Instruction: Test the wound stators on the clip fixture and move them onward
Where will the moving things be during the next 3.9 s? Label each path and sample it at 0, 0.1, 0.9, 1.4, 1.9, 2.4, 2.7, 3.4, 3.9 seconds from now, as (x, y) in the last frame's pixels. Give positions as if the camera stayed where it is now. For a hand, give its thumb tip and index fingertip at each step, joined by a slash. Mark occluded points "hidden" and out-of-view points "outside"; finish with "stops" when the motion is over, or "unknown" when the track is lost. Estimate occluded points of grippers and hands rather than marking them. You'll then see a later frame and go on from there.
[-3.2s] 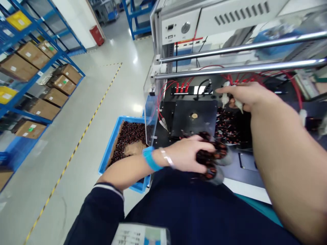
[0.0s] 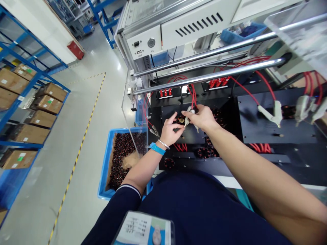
white test clip on red lead: (154, 130) (154, 130) (154, 130) (154, 130) (154, 130) (156, 131) (160, 127) (171, 123) (167, 119)
white test clip on red lead: (196, 124) (196, 124) (198, 121) (199, 120) (198, 118) stops
left hand: (184, 128)/(184, 129) (184, 128)/(184, 129) (185, 127)/(185, 128) (185, 129)/(185, 129) (184, 129)/(185, 128) (160, 133)/(155, 132) (163, 128)/(157, 128) (171, 120)/(167, 117) (164, 156)/(158, 152)

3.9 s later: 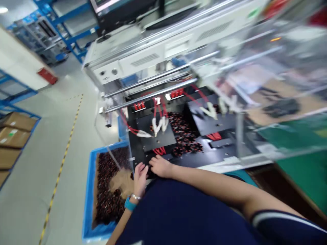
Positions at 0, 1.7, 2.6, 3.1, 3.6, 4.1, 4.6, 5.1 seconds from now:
copper-wound stator: (217, 110) (217, 110) (217, 110) (213, 108) outside hidden hidden hidden
copper-wound stator: hidden hidden hidden hidden hidden (200, 149) (217, 107) (218, 112)
clear sliding safety guard: (250, 95) (137, 138) (171, 118) stops
white test clip on red lead: (210, 112) (210, 112) (203, 112) (198, 130) stops
white test clip on red lead: (223, 105) (223, 105) (242, 88) (248, 88) (255, 86) (263, 85) (258, 85) (247, 94)
white test clip on red lead: (234, 103) (234, 104) (247, 91) (250, 89) (253, 88) (257, 87) (254, 86) (249, 100)
left hand: (147, 165)/(142, 163) (127, 183)/(123, 195) (210, 106)/(203, 108) (211, 107)/(206, 108) outside/(322, 177) (208, 153)/(205, 152) (225, 108)/(222, 109) (224, 115)/(222, 110)
right hand: (153, 171)/(154, 172) (222, 99)/(228, 100) (231, 94)/(237, 92) unknown

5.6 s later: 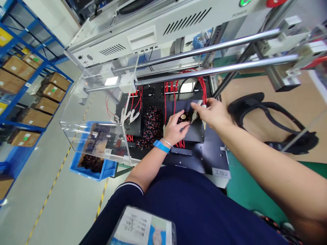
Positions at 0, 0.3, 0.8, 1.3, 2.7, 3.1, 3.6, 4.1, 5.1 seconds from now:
white test clip on red lead: (165, 129) (165, 129) (165, 129) (165, 129) (166, 125) (173, 118) (175, 113) stops
white test clip on red lead: (204, 120) (205, 120) (204, 120) (201, 115) (199, 117) (199, 116) (191, 113) (207, 110) (207, 110)
left hand: (188, 125)/(189, 124) (189, 124)/(190, 125) (189, 123)/(189, 125) (188, 123)/(189, 124) (170, 123)/(168, 125) (175, 108)/(172, 110) (171, 112)/(166, 113) (177, 147)/(175, 139) (212, 194)/(207, 183)
right hand: (191, 105)/(199, 107) (191, 107)/(200, 108) (191, 106)/(200, 107) (210, 95)/(211, 101) (200, 101)/(206, 103) (199, 100)/(205, 103) (199, 102)/(205, 102) (290, 240)/(303, 231) outside/(288, 242)

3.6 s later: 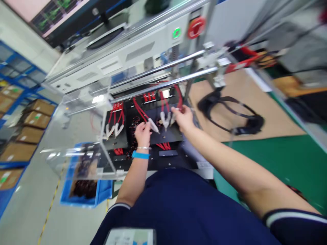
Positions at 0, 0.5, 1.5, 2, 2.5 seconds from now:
cluster of wound stators: hidden (307, 226) (294, 226) outside hidden
white test clip on red lead: (173, 118) (184, 113) stops
left hand: (155, 120)/(151, 120) (164, 151)/(161, 144) (201, 191)/(197, 181) (215, 193)/(203, 182) (234, 197)/(221, 186)
right hand: (177, 107)/(183, 106) (279, 223)/(286, 211) (305, 239)/(284, 226) outside unknown

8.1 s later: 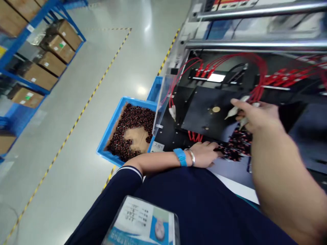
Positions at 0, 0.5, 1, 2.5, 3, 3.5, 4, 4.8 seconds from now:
copper-wound stator: (220, 151) (226, 119) (221, 106) stops
white test clip on red lead: (173, 113) (173, 113) (173, 113) (173, 113) (173, 113) (173, 113) (172, 111) (193, 106)
white test clip on red lead: (236, 109) (263, 99) (260, 99) (244, 100) stops
white test clip on red lead: (245, 120) (260, 114) (253, 114) (240, 112) (237, 111) (239, 111) (242, 109) (247, 106)
left hand: (214, 165)/(221, 158) (224, 129)/(219, 123) (217, 114)/(218, 113) (221, 112)/(219, 113) (220, 113)/(219, 114) (218, 112)/(217, 114) (180, 111)/(170, 104) (199, 90)/(186, 94)
right hand: (230, 102)/(240, 104) (244, 96)/(253, 99) (239, 95)/(246, 98) (268, 86)/(258, 96) (266, 89)/(259, 96) (257, 90)/(261, 96) (227, 106)/(223, 105) (205, 114)/(201, 116)

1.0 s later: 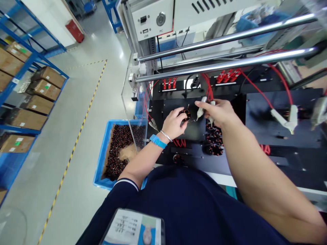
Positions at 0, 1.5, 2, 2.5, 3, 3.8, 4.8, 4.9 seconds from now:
white test clip on red lead: (153, 125) (153, 125) (153, 125) (153, 125) (152, 126) (166, 119) (159, 125) (159, 122)
white test clip on red lead: (201, 109) (192, 111) stops
white test clip on red lead: (211, 116) (203, 115) (201, 114) (202, 114) (202, 113) stops
left hand: (186, 121)/(186, 120) (187, 120)/(187, 121) (187, 120)/(187, 121) (185, 120)/(185, 121) (158, 125)/(148, 120) (164, 107)/(157, 111) (159, 116)/(155, 119) (159, 111)/(158, 117)
right hand: (194, 104)/(200, 104) (211, 92)/(208, 101) (212, 94)/(209, 101) (206, 97)/(210, 101) (187, 116)/(185, 115) (176, 124)/(174, 126) (180, 132)/(176, 127) (179, 130)/(175, 125)

